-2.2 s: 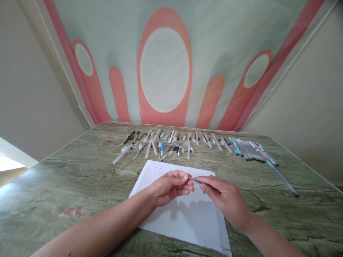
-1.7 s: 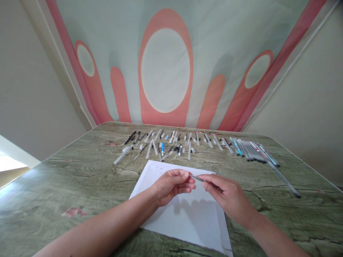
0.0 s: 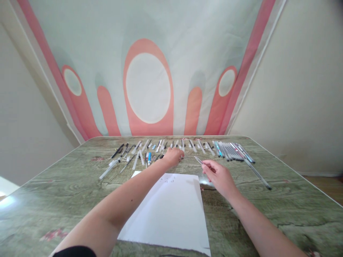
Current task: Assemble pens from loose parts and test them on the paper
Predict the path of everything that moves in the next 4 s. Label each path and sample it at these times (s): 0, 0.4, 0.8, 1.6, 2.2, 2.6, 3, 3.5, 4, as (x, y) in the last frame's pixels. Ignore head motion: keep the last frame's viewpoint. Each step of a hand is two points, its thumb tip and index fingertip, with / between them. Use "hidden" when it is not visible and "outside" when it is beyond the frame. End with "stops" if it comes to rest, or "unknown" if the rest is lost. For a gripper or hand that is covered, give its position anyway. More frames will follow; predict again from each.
clear pen with dark refill: (204, 164) (192, 167) (176, 178) (177, 178) (177, 186) (170, 184) (169, 186) (170, 184) (186, 159)
clear pen cap: (181, 155) (176, 165) (167, 168) (171, 173) (168, 176) (165, 179) (166, 181) (167, 178) (182, 147)
white sheet of paper: (167, 209) (167, 209) (167, 209) (167, 209) (146, 206) (149, 208) (149, 208) (149, 208) (149, 204)
left hand: (179, 160)/(184, 158) (178, 168)/(179, 163) (170, 167)/(172, 166) (172, 171)/(175, 170) (178, 178)/(182, 185) (170, 170)/(169, 188) (173, 175)/(173, 186) (170, 168)/(177, 175) (150, 213)/(163, 187)
right hand: (204, 166)/(201, 164) (195, 171)/(191, 170) (183, 183)/(181, 182) (184, 184)/(183, 183) (176, 190)/(182, 197) (172, 197)/(172, 200) (171, 199)/(169, 203) (171, 197)/(168, 197) (194, 173)/(191, 169)

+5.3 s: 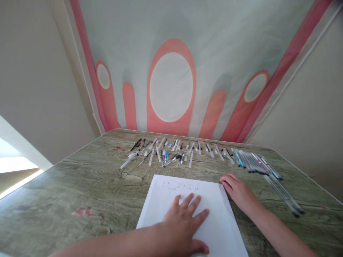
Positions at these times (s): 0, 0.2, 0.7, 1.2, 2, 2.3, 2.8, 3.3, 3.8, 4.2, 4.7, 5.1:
small black end plug: (220, 182) (213, 188) (207, 199) stops
translucent pen barrel: (191, 159) (191, 159) (189, 159) (195, 165) (214, 169) (214, 169) (214, 169) (214, 169) (216, 171) (211, 165) (175, 168) (176, 169)
thin black ink refill: hidden hidden hidden hidden (174, 158) (175, 161) (225, 185) (220, 176) (226, 176) (227, 173) (208, 171) (205, 172)
left hand: outside/(211, 211) (213, 252)/(211, 209) (213, 246)/(211, 209) unknown
right hand: (224, 182)/(220, 184) (218, 189)/(214, 191) (188, 162)/(188, 159) (194, 166)/(193, 164) (178, 167)/(176, 170) (179, 168)/(174, 168) (231, 169)/(230, 169) (230, 173)/(231, 172) (234, 170)/(234, 170) (236, 169)/(236, 169) (225, 175)/(224, 173) (223, 176)/(221, 174)

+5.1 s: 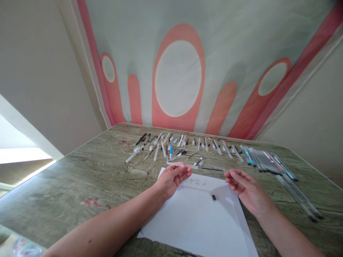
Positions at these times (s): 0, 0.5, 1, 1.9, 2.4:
small black end plug: (214, 197) (214, 197) (211, 192) (209, 193) (208, 191)
translucent pen barrel: (182, 165) (181, 165) (191, 177) stops
thin black ink refill: (212, 169) (207, 171) (192, 177) stops
left hand: (185, 167)/(183, 166) (185, 167)/(183, 165) (198, 179)/(195, 177) stops
right hand: (232, 174)/(231, 172) (228, 177)/(225, 176) (212, 190)/(212, 194) (212, 193)/(211, 200) (212, 192)/(211, 199)

